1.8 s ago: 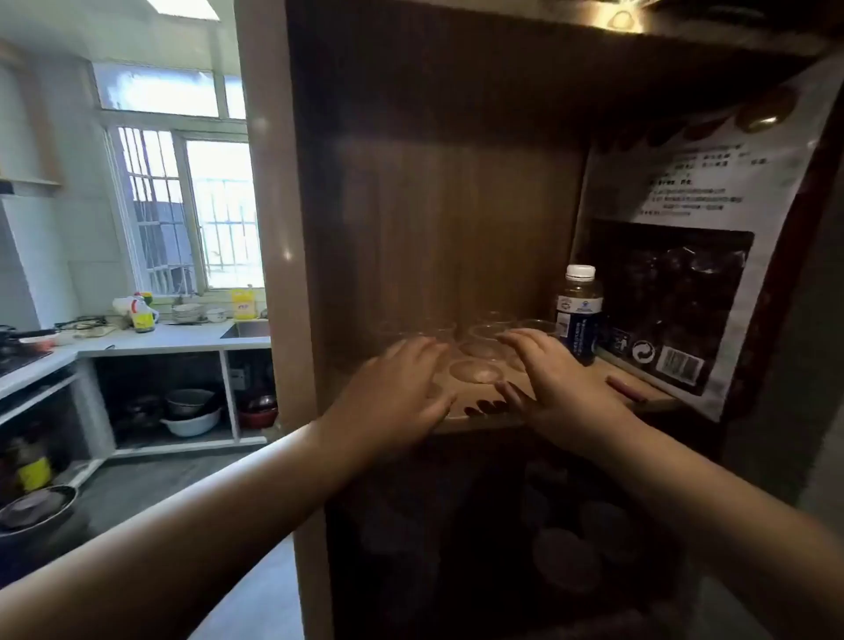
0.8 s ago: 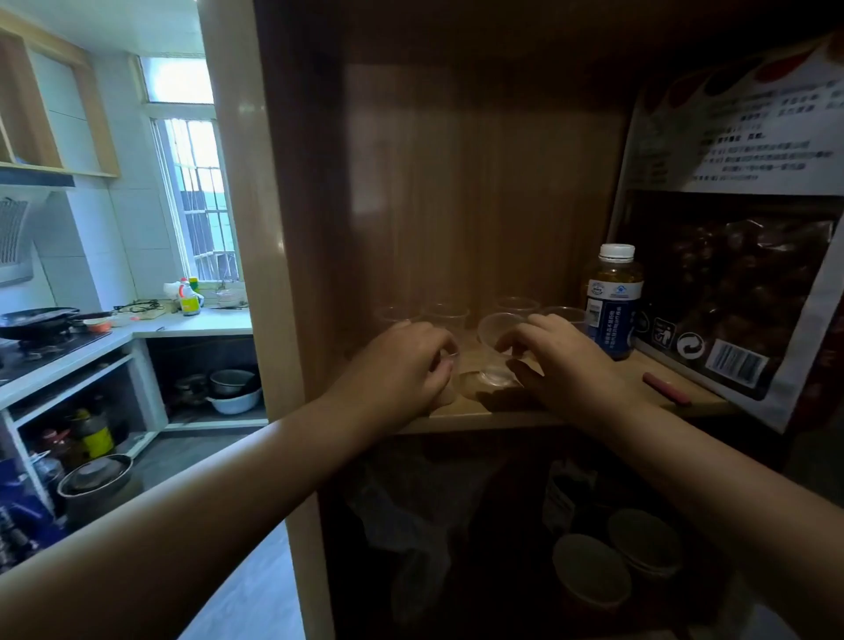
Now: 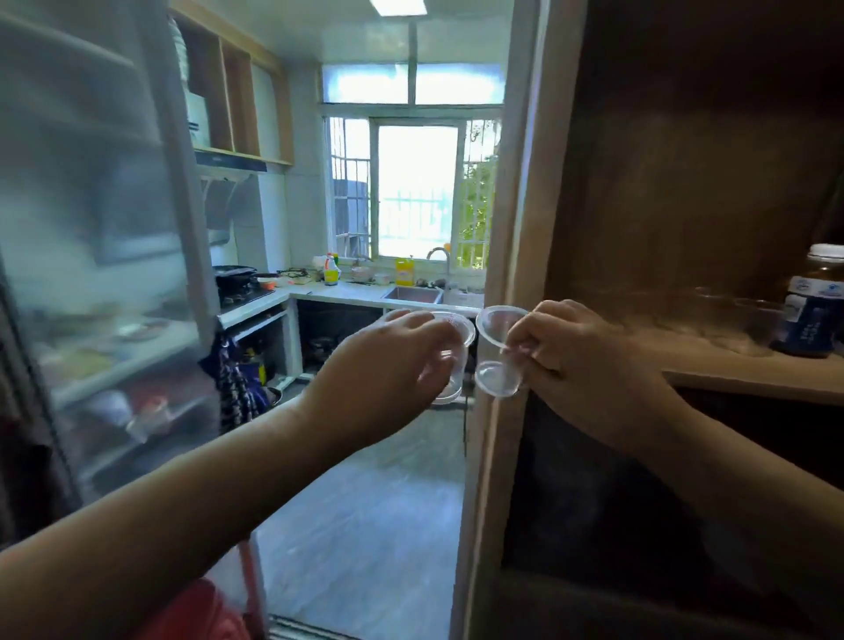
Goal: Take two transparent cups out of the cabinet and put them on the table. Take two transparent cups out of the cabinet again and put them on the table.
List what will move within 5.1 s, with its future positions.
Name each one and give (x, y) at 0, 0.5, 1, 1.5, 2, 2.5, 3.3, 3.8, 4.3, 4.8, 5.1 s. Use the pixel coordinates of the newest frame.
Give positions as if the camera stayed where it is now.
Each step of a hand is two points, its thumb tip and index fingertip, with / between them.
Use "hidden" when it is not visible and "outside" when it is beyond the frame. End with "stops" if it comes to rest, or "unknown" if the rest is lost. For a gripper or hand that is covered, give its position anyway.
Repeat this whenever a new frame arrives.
transparent plastic cup: (448, 356) outside hidden hidden outside outside outside outside outside outside hidden
transparent plastic cup: (500, 351) outside hidden outside outside outside outside outside outside outside hidden
left hand: (449, 360)/(463, 349) outside unknown
right hand: (509, 355)/(510, 353) outside unknown

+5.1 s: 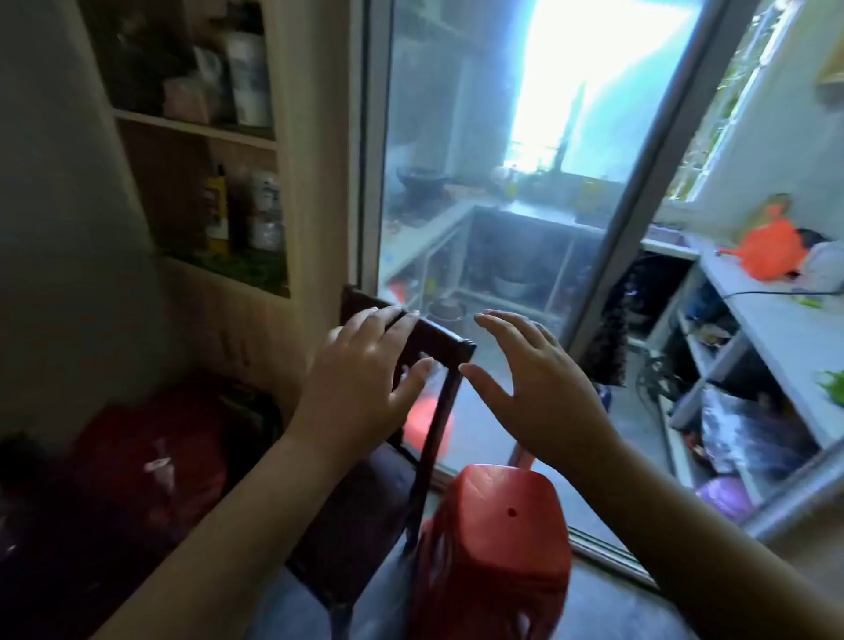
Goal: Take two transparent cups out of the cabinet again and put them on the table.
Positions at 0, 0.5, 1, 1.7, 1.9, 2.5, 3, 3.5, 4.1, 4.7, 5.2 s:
transparent plastic cup: hidden hidden outside outside outside outside outside outside outside outside (640, 604)
left hand: (427, 359)/(412, 317) outside outside outside outside outside outside outside outside outside outside
right hand: (463, 363)/(478, 315) outside outside outside outside outside outside outside outside outside (702, 612)/(654, 623)

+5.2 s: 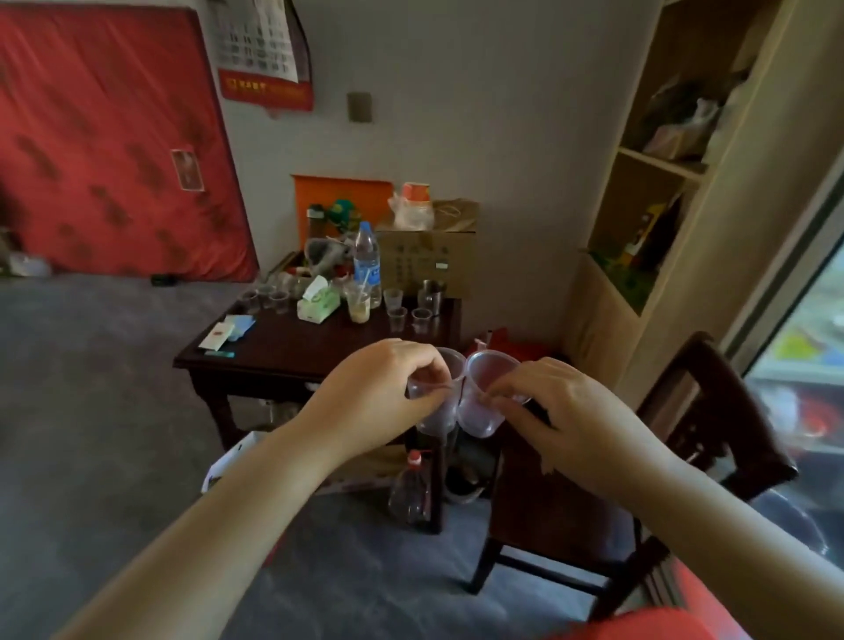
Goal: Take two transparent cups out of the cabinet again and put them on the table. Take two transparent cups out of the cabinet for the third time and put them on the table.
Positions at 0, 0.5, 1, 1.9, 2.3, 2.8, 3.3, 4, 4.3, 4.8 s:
transparent plastic cup: (438, 391) (446, 296) (408, 283) (394, 308) (392, 308) (394, 305) (389, 287) hidden hidden hidden
transparent plastic cup: (485, 393) (470, 308) (430, 298) (417, 331) (416, 331) (413, 322) hidden hidden hidden hidden
left hand: (451, 393)/(448, 387) (453, 300)/(454, 301) (414, 292)/(415, 293) (399, 323)/(400, 325) (397, 323)/(399, 326) (396, 321)/(399, 322) (440, 286)/(447, 281) outside unknown
right hand: (494, 403)/(480, 400) (477, 311)/(467, 307) (430, 300)/(423, 297) (411, 325)/(411, 327) (410, 324)/(408, 325) (413, 316)/(411, 313) (449, 284)/(453, 279) outside unknown

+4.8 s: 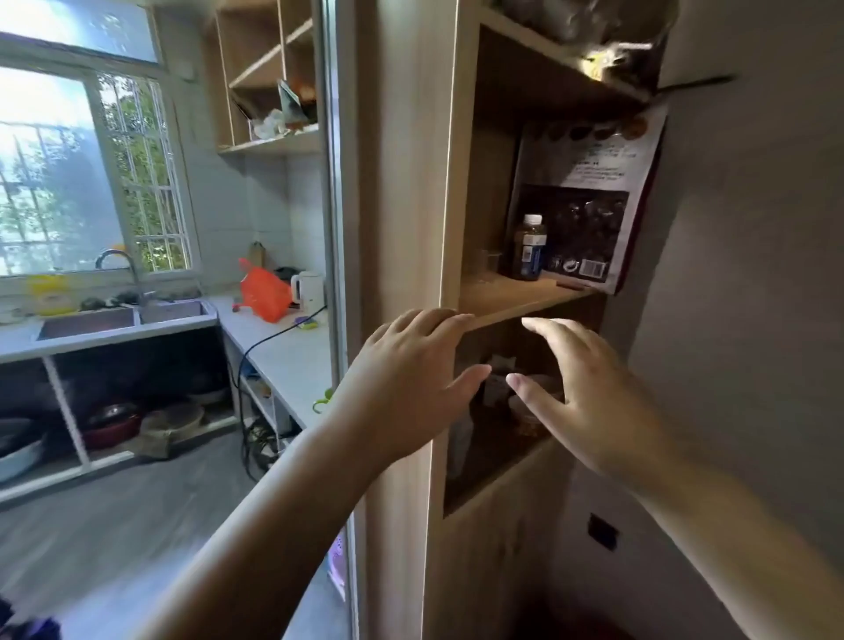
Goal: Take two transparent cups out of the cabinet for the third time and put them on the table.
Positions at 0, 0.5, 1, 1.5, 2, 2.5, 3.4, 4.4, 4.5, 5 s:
transparent plastic cup: hidden hidden hidden (453, 258) (470, 264) (512, 271) hidden hidden hidden hidden
transparent plastic cup: (488, 267) (488, 267) (488, 267) (488, 267) (493, 264) (527, 270) hidden hidden hidden hidden
left hand: (488, 362)/(476, 313) (537, 303)/(523, 271) (496, 265)/(474, 237) (477, 264)/(462, 253) (483, 268)/(478, 272) (526, 277)/(516, 285) unknown
right hand: (508, 369)/(518, 310) (534, 313)/(538, 276) (509, 263)/(506, 238) (484, 266)/(478, 245) (500, 267)/(494, 260) (547, 271)/(536, 266) unknown

